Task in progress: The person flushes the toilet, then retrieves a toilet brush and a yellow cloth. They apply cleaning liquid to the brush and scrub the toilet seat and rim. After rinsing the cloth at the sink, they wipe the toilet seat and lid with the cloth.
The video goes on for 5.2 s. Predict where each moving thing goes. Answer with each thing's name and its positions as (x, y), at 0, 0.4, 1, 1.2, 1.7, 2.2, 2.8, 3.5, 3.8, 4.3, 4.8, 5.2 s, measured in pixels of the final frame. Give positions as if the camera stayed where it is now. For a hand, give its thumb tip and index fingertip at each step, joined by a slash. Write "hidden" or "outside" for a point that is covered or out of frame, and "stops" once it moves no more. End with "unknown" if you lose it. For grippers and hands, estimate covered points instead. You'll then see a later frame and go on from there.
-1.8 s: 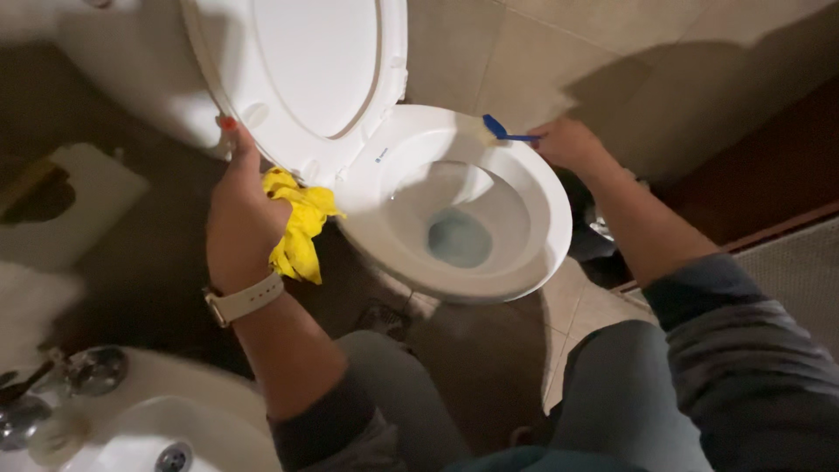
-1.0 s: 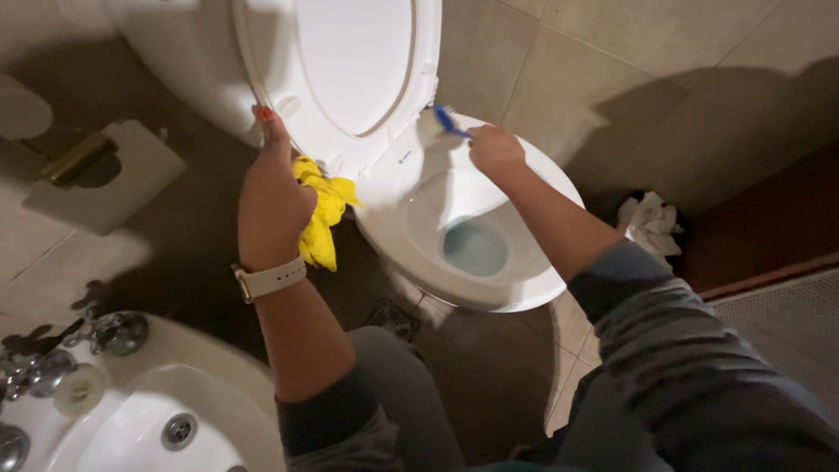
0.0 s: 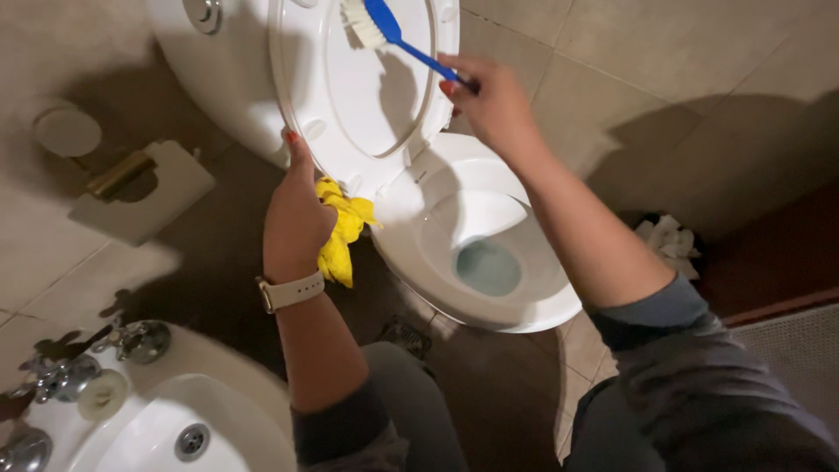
blue scrub brush with white bristles: (393, 37) (402, 10) (565, 226) (562, 259) (643, 282) (475, 45) (342, 135) (422, 114) (348, 182) (453, 7) (425, 148) (352, 183)
white toilet seat: (364, 81) (359, 82) (504, 204) (495, 215) (488, 227) stops
right hand: (449, 90)/(442, 64) (459, 51)/(440, 14) (653, 271)/(637, 249) (642, 293)/(627, 276) (716, 287)/(698, 280) (523, 102)/(519, 77) (408, 176)/(388, 155) (441, 162)/(439, 143) (405, 238)/(394, 219) (496, 84)/(488, 67) (451, 181)/(443, 177) (392, 237)/(383, 213)

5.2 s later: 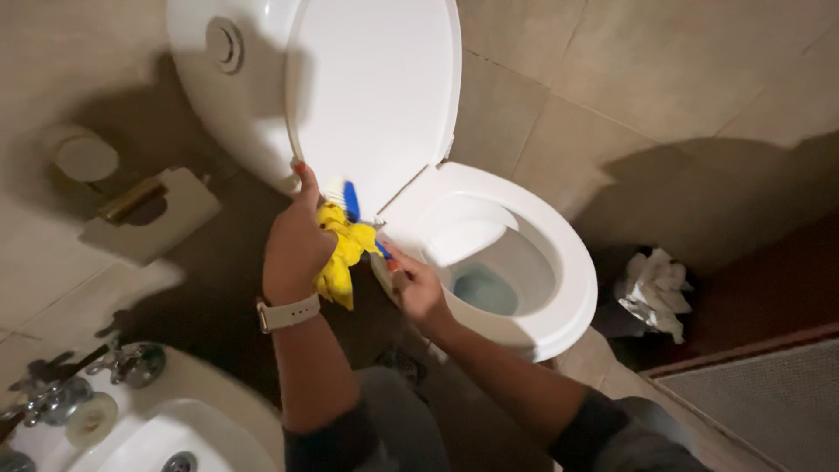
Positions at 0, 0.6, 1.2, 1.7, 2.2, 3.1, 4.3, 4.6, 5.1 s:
blue scrub brush with white bristles: (354, 211) (379, 1) (416, 160) (372, 53) (409, 181) outside (390, 200) (343, 111) (438, 110)
right hand: (392, 264)/(384, 240) (429, 74)/(423, 39) (431, 200)/(427, 192) (417, 133)/(410, 94) (428, 219)/(420, 209) (464, 68)/(455, 33) (411, 241)/(409, 229) (385, 190)/(378, 158) (450, 145)/(443, 144)

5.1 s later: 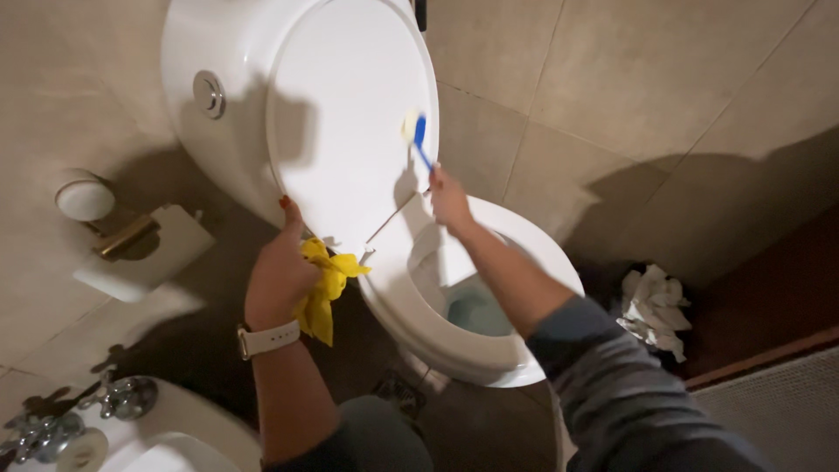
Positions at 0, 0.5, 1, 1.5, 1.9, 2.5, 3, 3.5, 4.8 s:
yellow cloth: (326, 282) (327, 284) (327, 283) (331, 273) (334, 255) (434, 103) hidden hidden hidden
blue scrub brush with white bristles: (419, 143) (385, 172) (337, 162) (362, 244) (458, 273) (697, 138) hidden hidden hidden
left hand: (315, 260)/(284, 198) (321, 264)/(285, 199) (323, 262)/(283, 201) (320, 253)/(278, 190) (305, 233)/(293, 187) (388, 42)/(368, 28) unknown
right hand: (432, 175)/(426, 175) (409, 223)/(404, 206) (379, 221)/(371, 192) (395, 271)/(388, 263) (510, 301)/(496, 300) outside/(834, 253) unknown

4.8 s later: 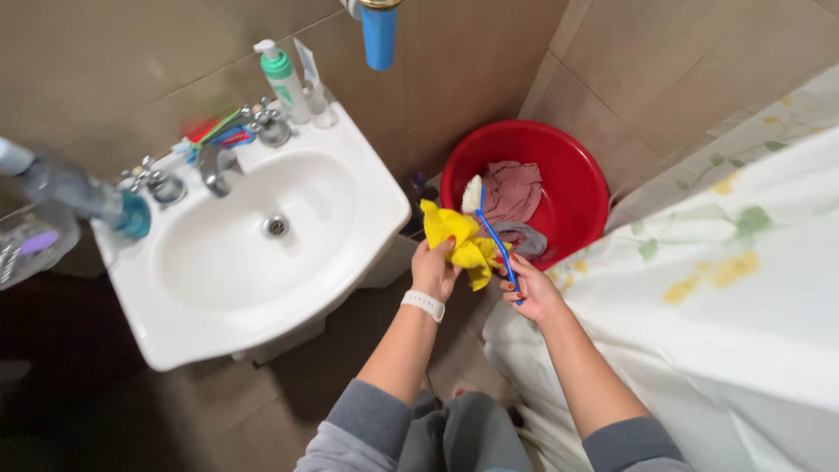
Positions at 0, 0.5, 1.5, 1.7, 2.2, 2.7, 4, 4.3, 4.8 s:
yellow cloth: (459, 241) (440, 234) (451, 201) (374, 192) (238, 235) (237, 225) (282, 233) stops
blue scrub brush with white bristles: (484, 220) (448, 230) hidden hidden hidden hidden hidden hidden hidden
left hand: (450, 237)/(445, 228) (435, 230)/(430, 227) (441, 200)/(438, 194) (350, 198)/(354, 185) (202, 243)/(216, 221) (201, 222)/(212, 208) (251, 216)/(268, 214) (244, 219)/(256, 213) (239, 221)/(263, 226)
right hand: (512, 258)/(501, 252) (455, 232)/(449, 228) (461, 200)/(446, 200) (432, 187)/(414, 188) (270, 155)/(269, 156) (253, 118)/(242, 109) (279, 205)/(270, 209) (280, 206)/(270, 209) (287, 203)/(276, 215)

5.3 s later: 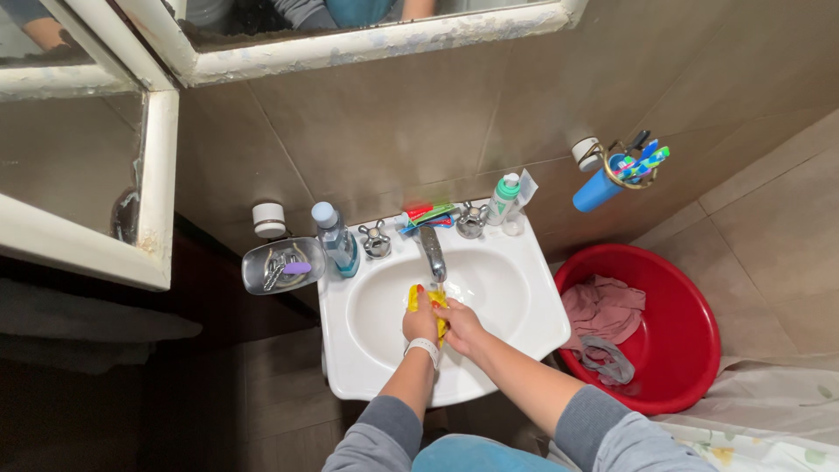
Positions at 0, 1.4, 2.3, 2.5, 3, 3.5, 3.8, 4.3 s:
yellow cloth: (431, 309) (441, 307) (446, 309) (444, 299) (448, 295) (446, 306) (442, 306) (445, 296)
left hand: (422, 291)/(431, 302) (419, 285)/(424, 292) (434, 292)/(430, 284) (442, 298)/(435, 279) (429, 294)/(424, 280) (420, 312)/(431, 277) (421, 303)/(421, 295) (436, 335)/(434, 288)
right hand: (438, 309)/(434, 300) (457, 295)/(449, 289) (447, 297)/(449, 286) (459, 273)/(454, 274) (472, 289)/(468, 280) (440, 311)/(434, 300) (439, 313)/(440, 299) (442, 309)/(439, 306)

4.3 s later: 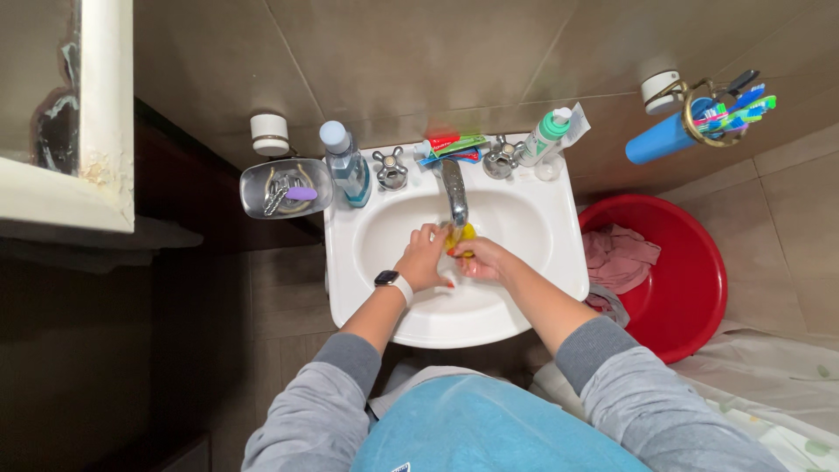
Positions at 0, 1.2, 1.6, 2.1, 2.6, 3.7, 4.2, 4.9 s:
yellow cloth: (460, 239) (454, 251) (455, 241) (452, 251) (440, 258) (445, 265) (456, 252) (460, 257)
left hand: (446, 280)/(450, 230) (443, 251)/(443, 245) (452, 260)/(450, 253) (464, 273)/(456, 269) (451, 251)/(435, 236) (428, 224)/(440, 240) (445, 227)/(438, 213) (411, 232)/(426, 245)
right hand: (454, 251)/(451, 246) (447, 267)/(451, 256) (461, 254)/(462, 254) (464, 261)/(464, 249) (499, 167)/(498, 148) (453, 236)/(423, 247) (448, 236)/(447, 228) (459, 232)/(456, 247)

